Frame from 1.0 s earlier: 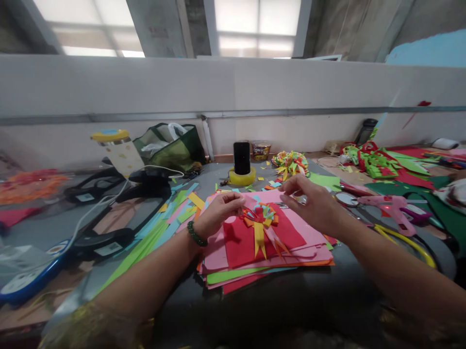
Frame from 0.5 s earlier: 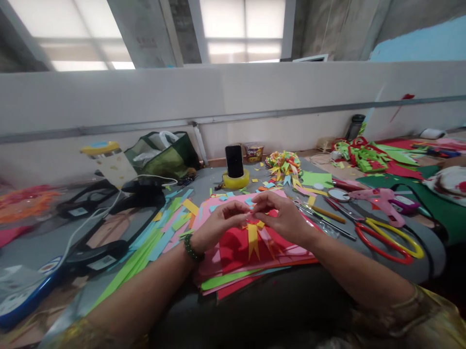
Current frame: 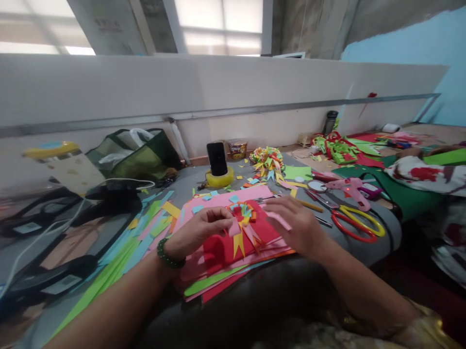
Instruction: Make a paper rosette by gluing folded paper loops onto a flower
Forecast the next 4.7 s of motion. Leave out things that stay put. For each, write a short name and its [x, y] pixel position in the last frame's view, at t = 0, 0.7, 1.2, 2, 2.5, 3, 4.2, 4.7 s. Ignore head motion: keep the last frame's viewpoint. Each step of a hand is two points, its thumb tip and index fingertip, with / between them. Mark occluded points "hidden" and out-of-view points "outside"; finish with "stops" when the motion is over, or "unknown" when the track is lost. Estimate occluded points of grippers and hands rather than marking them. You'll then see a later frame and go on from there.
red and yellow handled scissors: [344, 215] [339, 211] [325, 220] [290, 243] [288, 244] [290, 246] [325, 203] [329, 206]
small pink paper loop: [234, 226] [230, 213] [231, 215] [231, 214] [229, 215] [230, 216] [231, 272] [226, 282]
left hand: [238, 223]/[232, 226] [235, 210]/[223, 216] [233, 211]/[224, 213] [235, 217]/[232, 218] [237, 219]/[233, 220] [240, 220]/[233, 224] [236, 272]/[229, 275] [234, 283]/[224, 292]
right hand: [272, 214]/[263, 212] [343, 211]/[343, 215] unknown

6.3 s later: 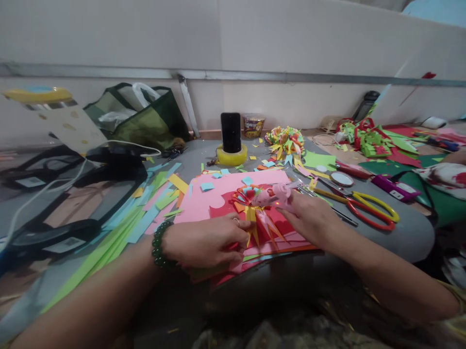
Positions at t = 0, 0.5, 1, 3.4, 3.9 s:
pink hot glue gun: [277, 195] [279, 198] [281, 197] [396, 186] [414, 190]
small pink paper loop: [236, 264] [236, 266] [239, 261] [246, 191] [248, 194]
left hand: [242, 258]/[231, 265] [242, 258]/[231, 265] [245, 251]/[235, 259] [248, 194]/[238, 200] [256, 197]/[236, 202]
right hand: [279, 207]/[274, 205] [281, 210]/[277, 206] [280, 208]/[280, 209] [384, 191]/[408, 204] [318, 164]/[312, 165]

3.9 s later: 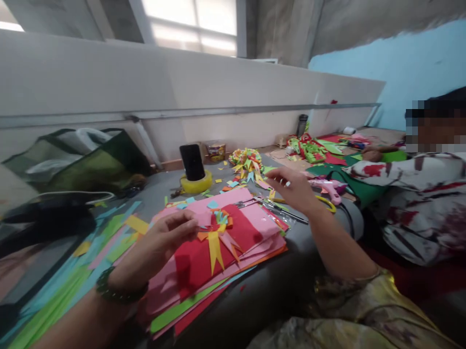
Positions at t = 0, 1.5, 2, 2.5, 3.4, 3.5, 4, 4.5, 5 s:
small pink paper loop: [203, 221] [208, 219] [209, 219] [205, 216] [206, 217] [207, 220] [211, 231] stops
left hand: [206, 223]/[196, 230] [209, 222]/[201, 231] [209, 222]/[202, 230] [206, 219]/[197, 225] [206, 223]/[206, 211] [207, 224]/[207, 219] [212, 231]/[209, 231] [209, 239]/[209, 236] [205, 240]/[204, 237]
right hand: [265, 180]/[263, 181] [327, 194]/[333, 197] unknown

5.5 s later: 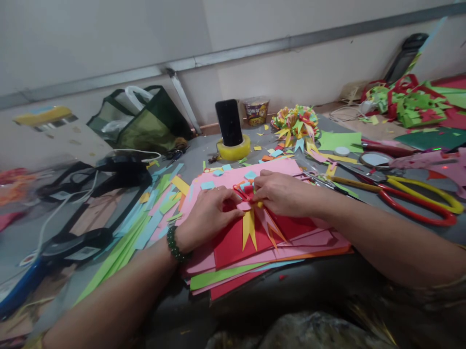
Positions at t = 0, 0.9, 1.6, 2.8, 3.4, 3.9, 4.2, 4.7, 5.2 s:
multicolored paper rosette with yellow and pink tails: [249, 198] [244, 198] [245, 198] [242, 198] [241, 198] [247, 196] [247, 196] [243, 193] [240, 182]
small pink paper loop: [244, 207] [244, 205] [243, 206] [241, 206] [241, 205] [243, 206] [243, 206] [242, 204] [240, 198]
left hand: [239, 211]/[238, 208] [237, 203]/[235, 196] [242, 208]/[239, 207] [219, 195]/[230, 194] [217, 195]/[229, 192] [217, 183]/[222, 176] [227, 176]/[223, 175] [237, 180]/[230, 172] [239, 197]/[240, 175]
right hand: [261, 201]/[252, 208] [255, 204]/[252, 209] [254, 205]/[253, 211] [254, 204]/[243, 209] [252, 201]/[244, 209] [262, 174]/[255, 179] [251, 182]/[259, 180] [249, 180]/[248, 167] [244, 194]/[237, 169]

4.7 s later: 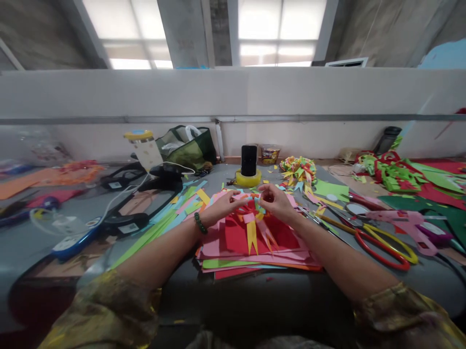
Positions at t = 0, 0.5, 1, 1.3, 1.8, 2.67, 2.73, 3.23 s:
left hand: [248, 200]/[242, 195] [247, 211]/[251, 197] [245, 208]/[246, 195] [238, 200]/[239, 186] [218, 181]/[217, 188] [226, 187]/[224, 194] [227, 188]/[226, 194] [232, 198]/[235, 199]
right hand: [256, 202]/[257, 193] [250, 211]/[249, 193] [274, 181]/[273, 177] [285, 174]/[286, 172] [291, 169]/[295, 177] [329, 156]/[331, 160] [322, 159]/[321, 161] [286, 183]/[284, 183]

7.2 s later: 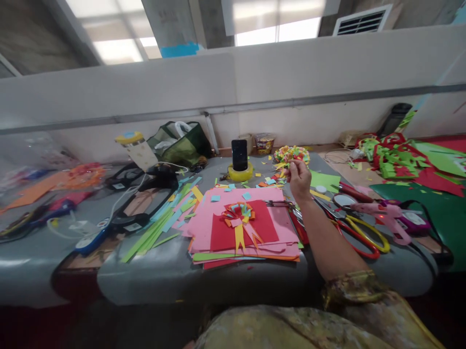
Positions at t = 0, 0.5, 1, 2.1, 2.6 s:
right hand: [289, 159]/[286, 163] [262, 141]/[264, 144] [258, 159]/[261, 155] [255, 156]/[258, 153] [246, 181]/[242, 176]

